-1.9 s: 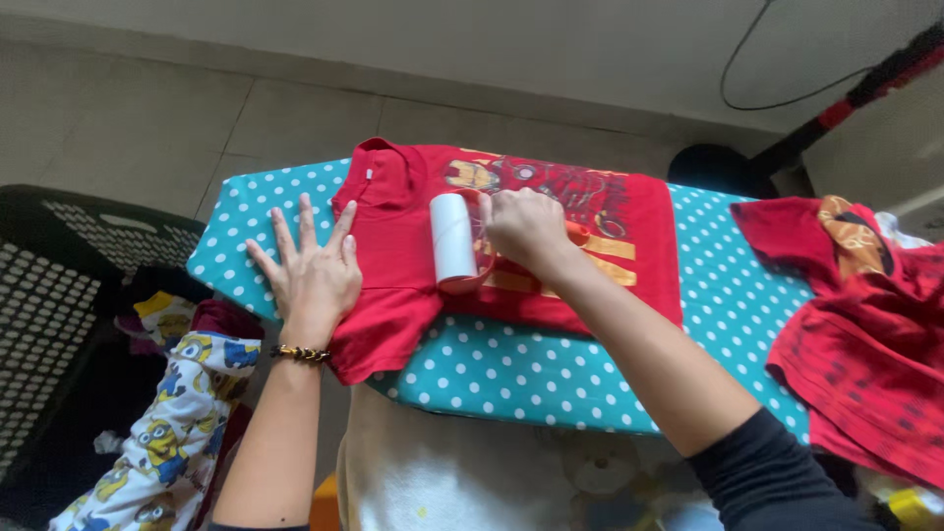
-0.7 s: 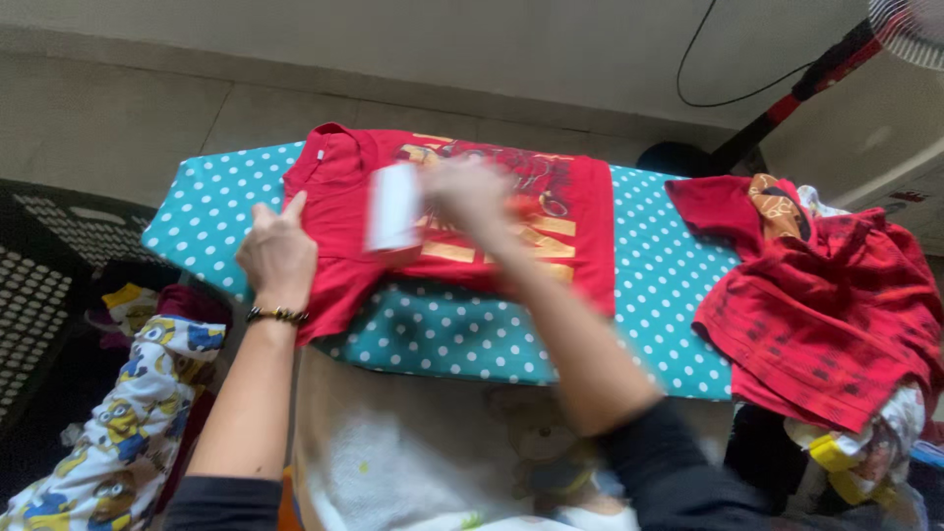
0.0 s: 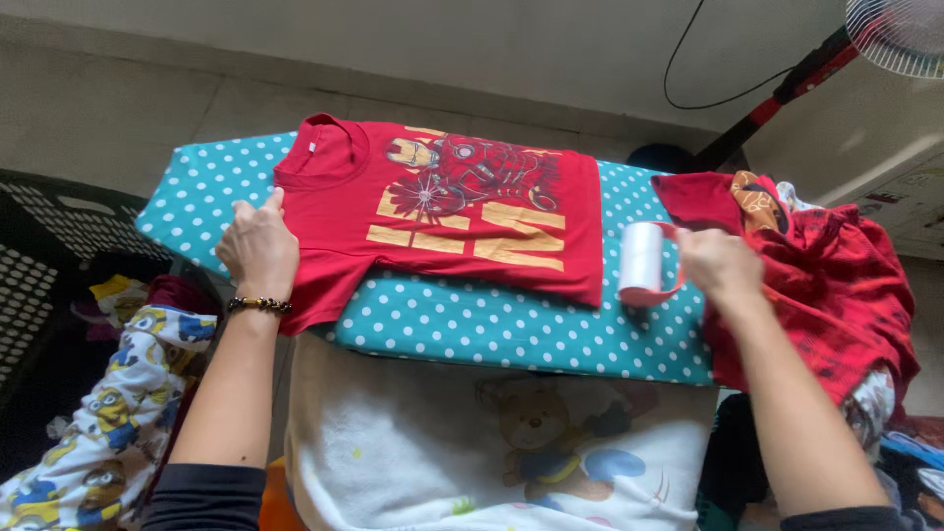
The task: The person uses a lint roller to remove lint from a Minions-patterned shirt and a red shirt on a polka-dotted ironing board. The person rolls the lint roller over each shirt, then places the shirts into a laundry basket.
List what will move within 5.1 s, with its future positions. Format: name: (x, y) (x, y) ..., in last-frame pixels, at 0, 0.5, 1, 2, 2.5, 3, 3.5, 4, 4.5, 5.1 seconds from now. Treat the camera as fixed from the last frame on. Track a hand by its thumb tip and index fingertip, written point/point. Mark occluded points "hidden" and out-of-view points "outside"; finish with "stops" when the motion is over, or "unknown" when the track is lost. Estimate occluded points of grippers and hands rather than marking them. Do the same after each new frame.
red Iron Man T-shirt: (435, 207) (434, 210) (418, 230) (406, 234) (430, 256) (428, 248) (429, 253) stops
lint roller with orange handle: (643, 261) (545, 234) (543, 270) (606, 156) (453, 181) (527, 203) (541, 114) (486, 143) (653, 150) (509, 168)
left hand: (275, 214)/(278, 195) (272, 220)/(273, 202) (262, 263)/(266, 239) (584, 292)/(575, 279) (353, 129)/(363, 125) (317, 167)/(301, 135) (314, 175)/(297, 139) (316, 179)/(302, 143) stops
right hand: (691, 224)/(694, 250) (545, 274)/(563, 249) (567, 332)/(561, 282) (630, 173)/(617, 190) (481, 171)/(476, 153) (556, 190)/(549, 169) (582, 88)/(578, 83) (512, 146)/(512, 126) (682, 137)/(683, 123) (529, 165)/(527, 131)

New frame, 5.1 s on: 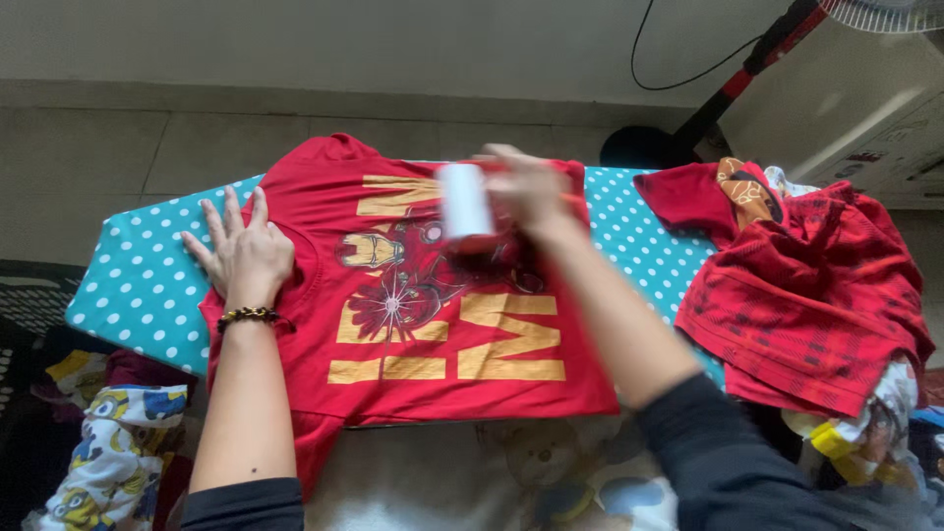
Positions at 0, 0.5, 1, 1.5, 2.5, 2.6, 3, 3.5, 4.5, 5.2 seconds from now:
red Iron Man T-shirt: (410, 288) (405, 287) (404, 283) (414, 292) (443, 109) (436, 190) (440, 236) (437, 237) (437, 235) (427, 242)
lint roller with orange handle: (466, 205) (552, 169) (498, 242) (648, 246) (699, 243) (699, 243) (699, 243) (660, 250) (301, 246) (438, 231)
left hand: (272, 228)/(255, 187) (268, 226)/(247, 186) (269, 225)/(253, 185) (284, 180)/(267, 176) (244, 136)/(249, 114) (270, 218)/(276, 187) (252, 304)/(278, 286) (257, 336)/(291, 299) (246, 280)/(273, 253) (266, 258)/(251, 254)
right hand: (496, 183)/(490, 147) (598, 129)/(594, 117) (518, 209)/(510, 189) (635, 180)/(634, 179) (622, 172)/(617, 172) (602, 223)/(603, 221) (624, 303)/(608, 299) (676, 216)/(679, 228) (337, 200)/(363, 219) (487, 206)/(489, 210)

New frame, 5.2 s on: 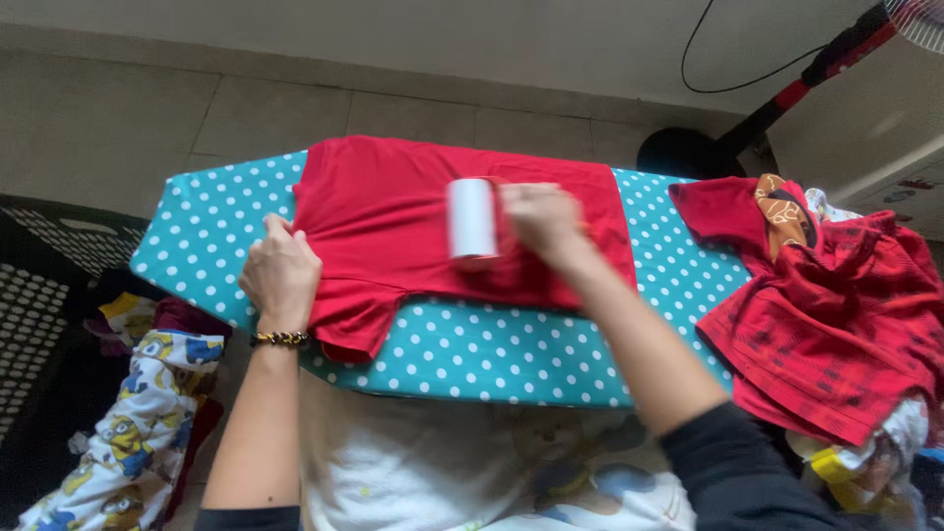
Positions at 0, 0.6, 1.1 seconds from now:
lint roller with orange handle: (472, 221) (607, 187) (534, 263)
left hand: (299, 231)/(285, 226) (295, 241)/(306, 220) (295, 234)/(305, 215)
right hand: (517, 198)/(519, 201) (655, 169)/(653, 170) (558, 221)/(560, 221)

